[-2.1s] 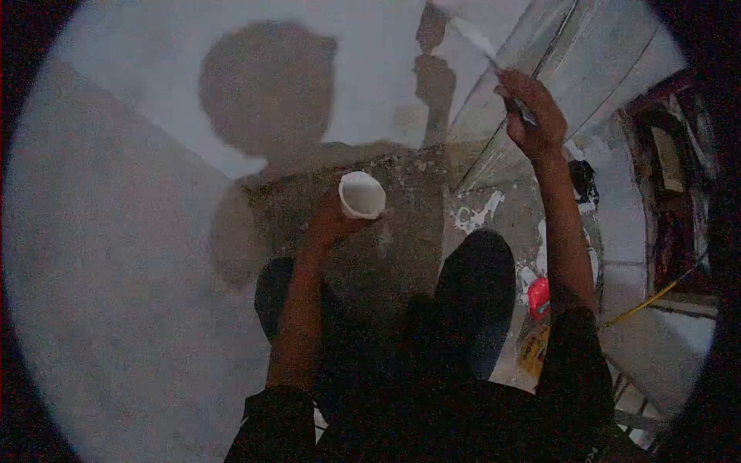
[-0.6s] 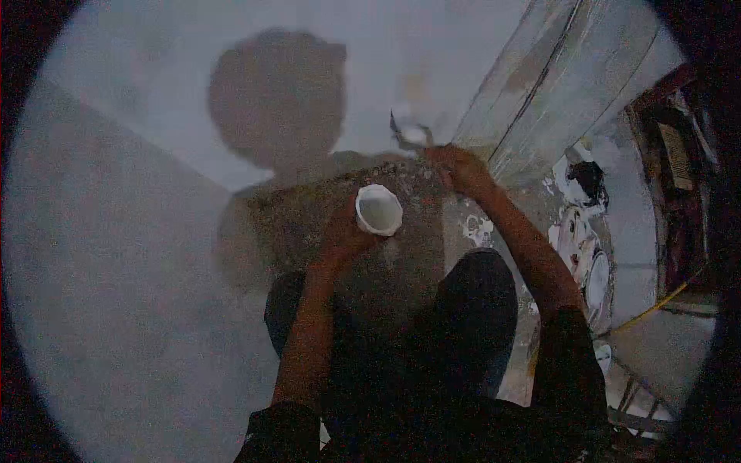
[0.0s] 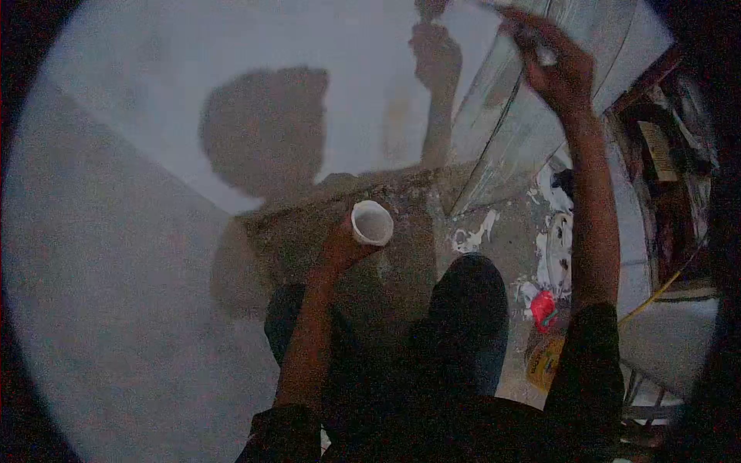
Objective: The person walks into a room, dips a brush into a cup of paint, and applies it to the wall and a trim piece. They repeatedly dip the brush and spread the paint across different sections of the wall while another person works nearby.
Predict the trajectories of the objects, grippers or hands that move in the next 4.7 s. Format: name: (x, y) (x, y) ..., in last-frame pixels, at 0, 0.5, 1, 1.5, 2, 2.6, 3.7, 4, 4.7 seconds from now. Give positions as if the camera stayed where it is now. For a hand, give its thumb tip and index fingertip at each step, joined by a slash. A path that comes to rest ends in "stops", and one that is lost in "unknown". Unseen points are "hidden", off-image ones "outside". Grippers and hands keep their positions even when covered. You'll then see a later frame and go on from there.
white plastic paint cup: hidden hidden hidden hidden (365, 217) (360, 214) (377, 228) (382, 223) hidden
paint-covered paintbrush: (496, 9) (413, 151) outside (416, 141) outside (408, 155) (324, 161) (321, 55) (317, 158)
right hand: (498, 37)/(493, 19) (432, 167)/(419, 148) (551, 10)/outside (430, 162)/(418, 147) (513, 21)/outside (426, 173)/(412, 154) (342, 170)/(321, 156) (345, 61)/(314, 43) (328, 163)/(309, 150)

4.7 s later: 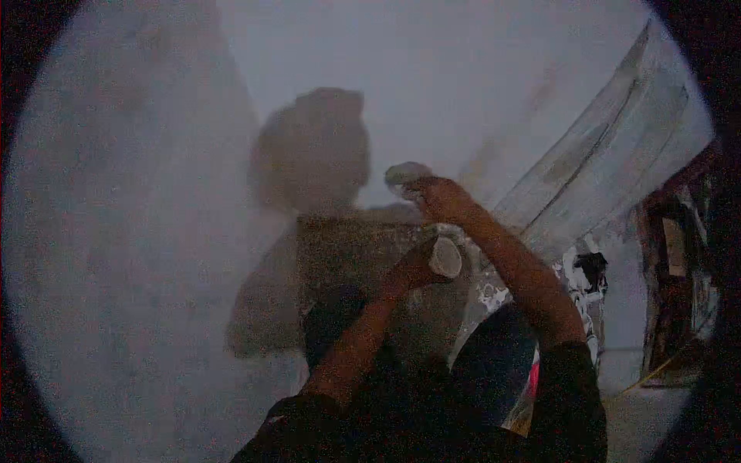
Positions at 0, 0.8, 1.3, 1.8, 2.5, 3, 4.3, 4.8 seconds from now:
white plastic paint cup: hidden hidden hidden hidden hidden hidden (489, 316) (501, 457)
paint-covered paintbrush: (412, 191) (435, 162) (512, 222) (504, 243) (506, 253) (484, 238) (521, 281) (544, 453)
right hand: (421, 199)/(407, 182) (438, 191)/(432, 165) (525, 217)/(518, 219) (506, 239)/(506, 247) (503, 253)/(509, 258) (482, 236)/(487, 237) (530, 278)/(513, 280) (546, 449)/(541, 458)

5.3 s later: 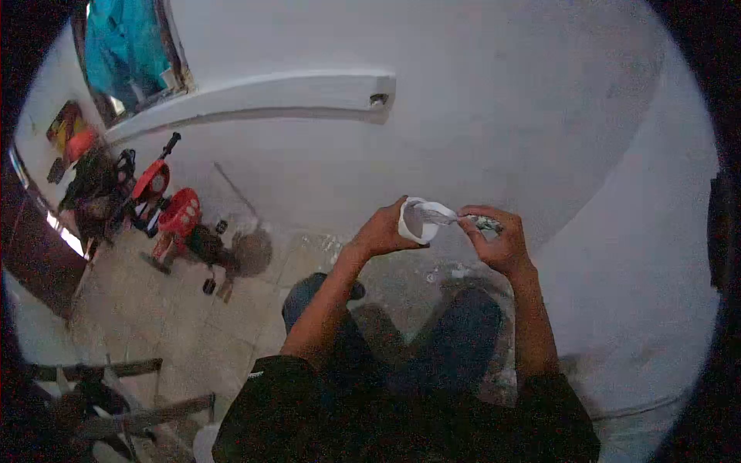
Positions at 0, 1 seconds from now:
white plastic paint cup: (417, 221) (448, 289)
paint-covered paintbrush: (456, 218) (522, 109)
left hand: (428, 244)/(421, 203) (448, 304)/(444, 274)
right hand: (467, 221)/(467, 211) (535, 116)/(540, 111)

